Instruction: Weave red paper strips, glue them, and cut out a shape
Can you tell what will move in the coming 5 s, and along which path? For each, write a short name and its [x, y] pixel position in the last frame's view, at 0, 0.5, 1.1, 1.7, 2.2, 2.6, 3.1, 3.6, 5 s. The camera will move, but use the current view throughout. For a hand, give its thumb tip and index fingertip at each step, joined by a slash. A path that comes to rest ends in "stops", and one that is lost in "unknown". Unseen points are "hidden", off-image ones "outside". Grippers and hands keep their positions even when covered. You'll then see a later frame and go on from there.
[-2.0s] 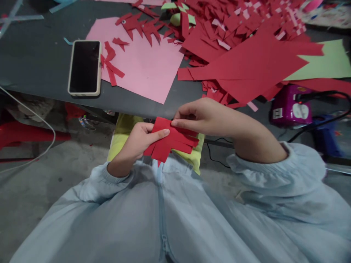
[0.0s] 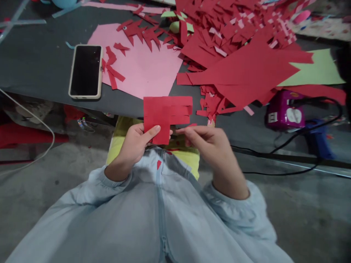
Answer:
woven red paper strips: [165, 117] [171, 121] [171, 121] [174, 113] [159, 96] [157, 100] stops
left hand: [165, 125]/[167, 127] [171, 129]/[171, 130] [171, 130]/[170, 130] [167, 130]/[170, 131] [139, 114]/[146, 105] [148, 113]/[152, 107] [146, 115]/[154, 108] [150, 121]/[157, 110] [152, 124]/[157, 113]
right hand: [184, 128]/[181, 137] [178, 123]/[178, 139] [177, 123]/[179, 139] [173, 116]/[182, 133] [161, 100]/[177, 101] [164, 106]/[177, 111] [173, 109]/[180, 116] [178, 115]/[174, 119] [173, 93]/[162, 83]

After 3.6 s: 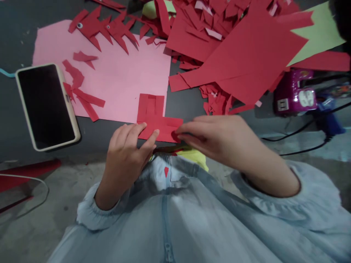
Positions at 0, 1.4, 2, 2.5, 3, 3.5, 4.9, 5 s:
blue hot glue gun: [327, 110] [327, 110] [327, 110] [327, 98] [305, 92] outside [250, 143] [249, 143]
left hand: [152, 147]/[158, 133] [157, 150]/[159, 136] [178, 153]/[187, 131] [284, 176]/[283, 156] [296, 176]/[294, 161] [299, 184]/[294, 168] [158, 143]/[151, 135] [159, 143]/[151, 136]
right hand: [184, 133]/[179, 136] [170, 106]/[152, 94] [260, 129]/[237, 111] [347, 116]/[335, 112] [317, 104]/[317, 103] outside [232, 165]/[246, 178] [231, 165]/[244, 178]

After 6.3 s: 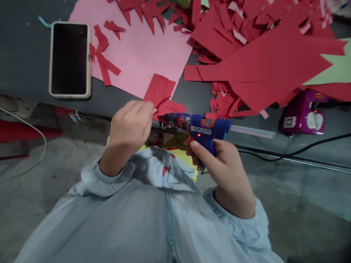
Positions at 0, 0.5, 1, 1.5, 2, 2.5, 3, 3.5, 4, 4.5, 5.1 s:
blue hot glue gun: [202, 129] [205, 128] [206, 130] [205, 130] [202, 127] [207, 129] [237, 130] [269, 131] [263, 132] [261, 133] [257, 134]
left hand: [154, 112]/[151, 116] [154, 112]/[152, 116] [154, 112]/[152, 116] [155, 112]/[153, 116] [155, 113]/[153, 116] [155, 113]/[153, 116] [154, 114]/[152, 116] [153, 129]/[156, 121] [152, 129]/[159, 119] [151, 134]/[162, 118] [151, 134]/[157, 121]
right hand: [188, 144]/[191, 157] [190, 143]/[200, 163] [192, 146]/[201, 165] [190, 145]/[200, 164] [191, 144]/[201, 163] [192, 144]/[203, 163] [213, 146]/[219, 164] [237, 144]/[235, 161] [235, 146]/[234, 156] [232, 147]/[233, 159] [229, 148]/[230, 160]

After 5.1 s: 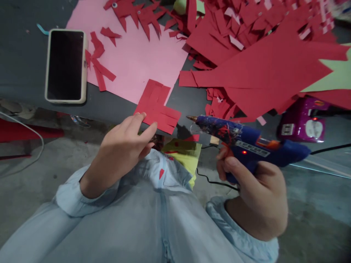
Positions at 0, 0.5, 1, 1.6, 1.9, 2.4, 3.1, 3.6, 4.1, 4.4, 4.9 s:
blue hot glue gun: [250, 144] [249, 142] [244, 141] [245, 141] [246, 129] [220, 103] [232, 103] [198, 122] [200, 123] [201, 119] [202, 122]
left hand: [146, 140]/[152, 127] [139, 119]/[150, 110] [143, 120]/[152, 113] [144, 123]/[158, 115] [145, 123]/[156, 117] [146, 125]/[156, 117] [145, 123]/[155, 108] stops
right hand: [221, 157]/[222, 168] [222, 156]/[223, 169] [218, 154]/[220, 162] [219, 153]/[219, 159] [222, 142]/[217, 152] [200, 115]/[191, 122] [209, 118]/[199, 125] [184, 136]/[190, 154] [185, 139]/[194, 159] [186, 135]/[195, 157] [186, 136]/[195, 158]

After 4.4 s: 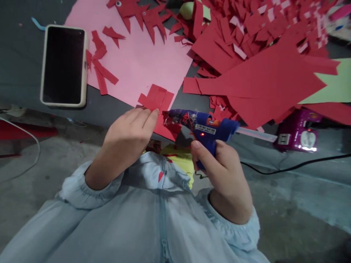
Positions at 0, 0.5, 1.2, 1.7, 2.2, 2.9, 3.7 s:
blue hot glue gun: [206, 128] [207, 131] [260, 127] [256, 130] [251, 130] [250, 133] [256, 145]
left hand: [147, 129]/[158, 112] [148, 129]/[157, 112] [144, 128]/[154, 115] [150, 125]/[161, 113] [149, 127]/[161, 114] [150, 128]/[166, 113] [156, 134]/[155, 114]
right hand: [191, 144]/[198, 165] [191, 145]/[198, 166] [232, 140]/[229, 155] [228, 143]/[227, 158] [224, 144]/[226, 159] [224, 146]/[222, 160] [231, 157]/[227, 167]

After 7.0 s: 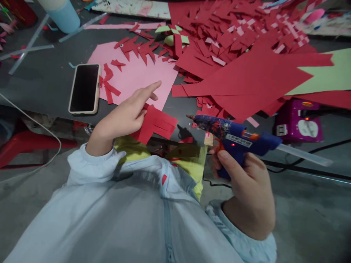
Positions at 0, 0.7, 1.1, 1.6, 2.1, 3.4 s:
woven red paper strips: [154, 123] [161, 119] stops
blue hot glue gun: [236, 137] [240, 137] [244, 141] [246, 143] [241, 141] [240, 144]
left hand: [147, 113]/[164, 85] [169, 148]/[171, 131] [168, 150]/[174, 133] [165, 146]/[173, 129] stops
right hand: [215, 150]/[213, 156] [219, 150]/[215, 156] [223, 153]/[218, 161] [225, 154]/[220, 161] [221, 154]/[216, 161] [220, 155]/[218, 166]

